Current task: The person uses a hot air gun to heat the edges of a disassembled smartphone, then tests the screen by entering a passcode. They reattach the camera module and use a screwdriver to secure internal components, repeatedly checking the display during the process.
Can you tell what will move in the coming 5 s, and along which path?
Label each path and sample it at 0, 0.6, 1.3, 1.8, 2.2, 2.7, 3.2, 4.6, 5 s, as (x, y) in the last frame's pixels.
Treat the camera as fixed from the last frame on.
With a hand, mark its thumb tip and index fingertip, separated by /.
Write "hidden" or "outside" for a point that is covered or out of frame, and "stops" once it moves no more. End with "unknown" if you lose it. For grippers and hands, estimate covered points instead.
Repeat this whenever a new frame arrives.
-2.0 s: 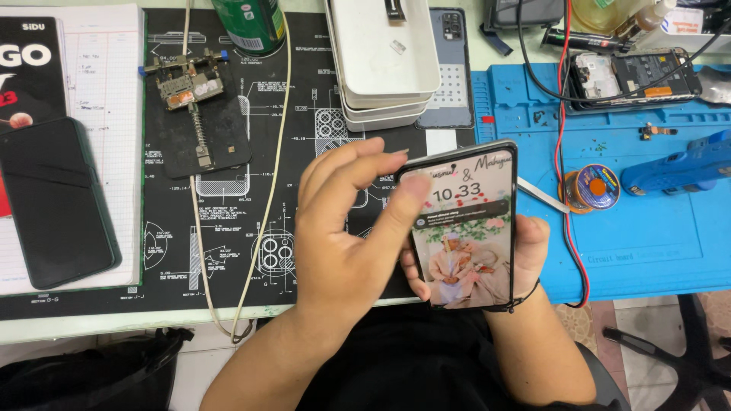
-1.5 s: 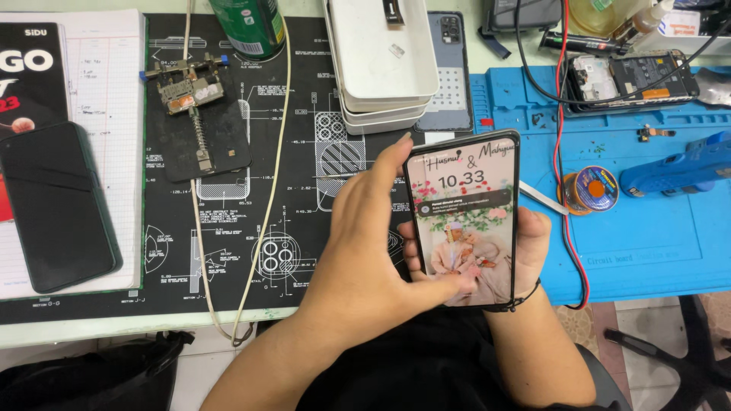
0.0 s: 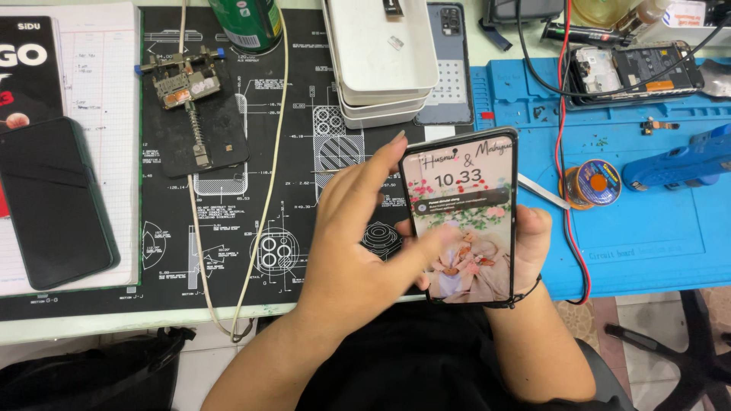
smartphone with open back: (461, 219) (459, 223) (457, 217) (448, 222) (444, 226) (397, 242) (387, 230) stops
thin black precision screwdriver: hidden hidden hidden hidden hidden (362, 171) (346, 167) (355, 190) (353, 191)
left hand: (447, 235)/(402, 138) (420, 207)/(398, 157) (448, 254)/(394, 156) (447, 244)/(384, 151) (409, 200)/(377, 156) (366, 306)/(323, 195) (357, 279)/(324, 189) (352, 266)/(319, 211) (352, 274)/(320, 199)
right hand: (530, 205)/(443, 181) (533, 211)/(428, 192) (524, 206)/(428, 184) (517, 206)/(412, 200) (509, 214)/(414, 193) (401, 284)/(387, 201) (392, 180)/(376, 155) (396, 191)/(400, 178) (396, 191)/(402, 181)

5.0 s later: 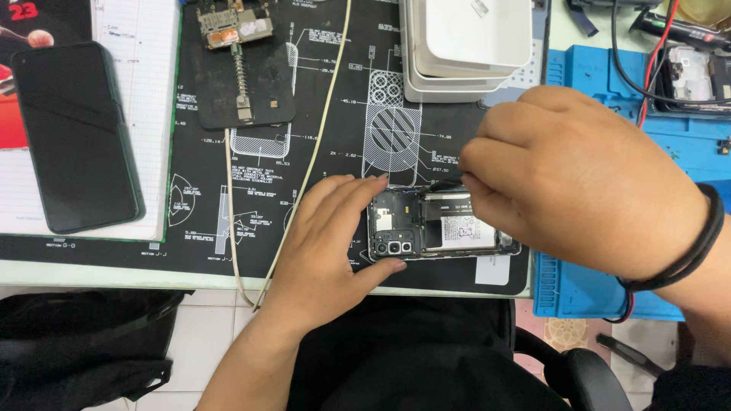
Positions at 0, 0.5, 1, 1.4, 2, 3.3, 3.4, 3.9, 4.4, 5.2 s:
smartphone with open back: (443, 223) (443, 223) (443, 221) (446, 222) (446, 221) (437, 222) (438, 221) (437, 221) (428, 219) (436, 219)
thin black precision screwdriver: (450, 184) (449, 184) (449, 184) (453, 184) (467, 180) (460, 209) (458, 210) (437, 217) stops
left hand: (399, 266)/(379, 179) (400, 264)/(381, 179) (400, 264)/(384, 179) (402, 265)/(391, 188) (400, 263)/(389, 189) (401, 269)/(376, 169) (402, 267)/(377, 169) (403, 267)/(381, 173) (402, 266)/(383, 175) (403, 265)/(388, 184)
right hand: (476, 185)/(488, 175) (470, 183)/(432, 163) (455, 200)/(443, 160) (456, 206)/(442, 164) (482, 192)/(477, 163) (471, 209)/(486, 196) (471, 212)/(486, 199) (458, 231)/(471, 217) (461, 233)/(471, 220) (456, 242)/(444, 205)

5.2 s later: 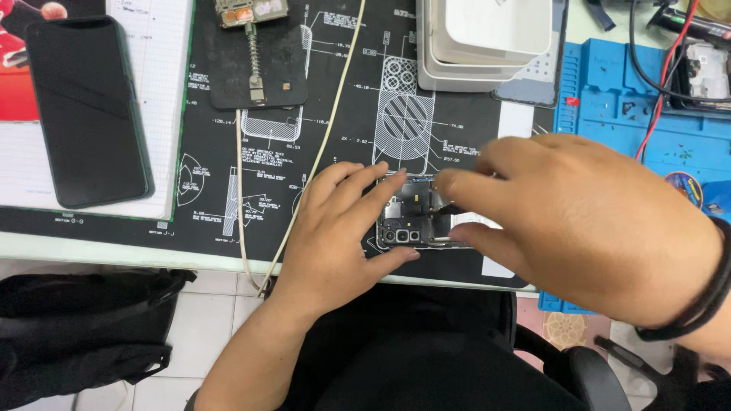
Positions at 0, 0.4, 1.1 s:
thin black precision screwdriver: (453, 208) (486, 194) (461, 187)
left hand: (412, 257)/(402, 175) (420, 245)/(408, 192) (415, 260)/(400, 171)
right hand: (468, 235)/(457, 197) (495, 207)/(499, 181) (466, 193)/(472, 175)

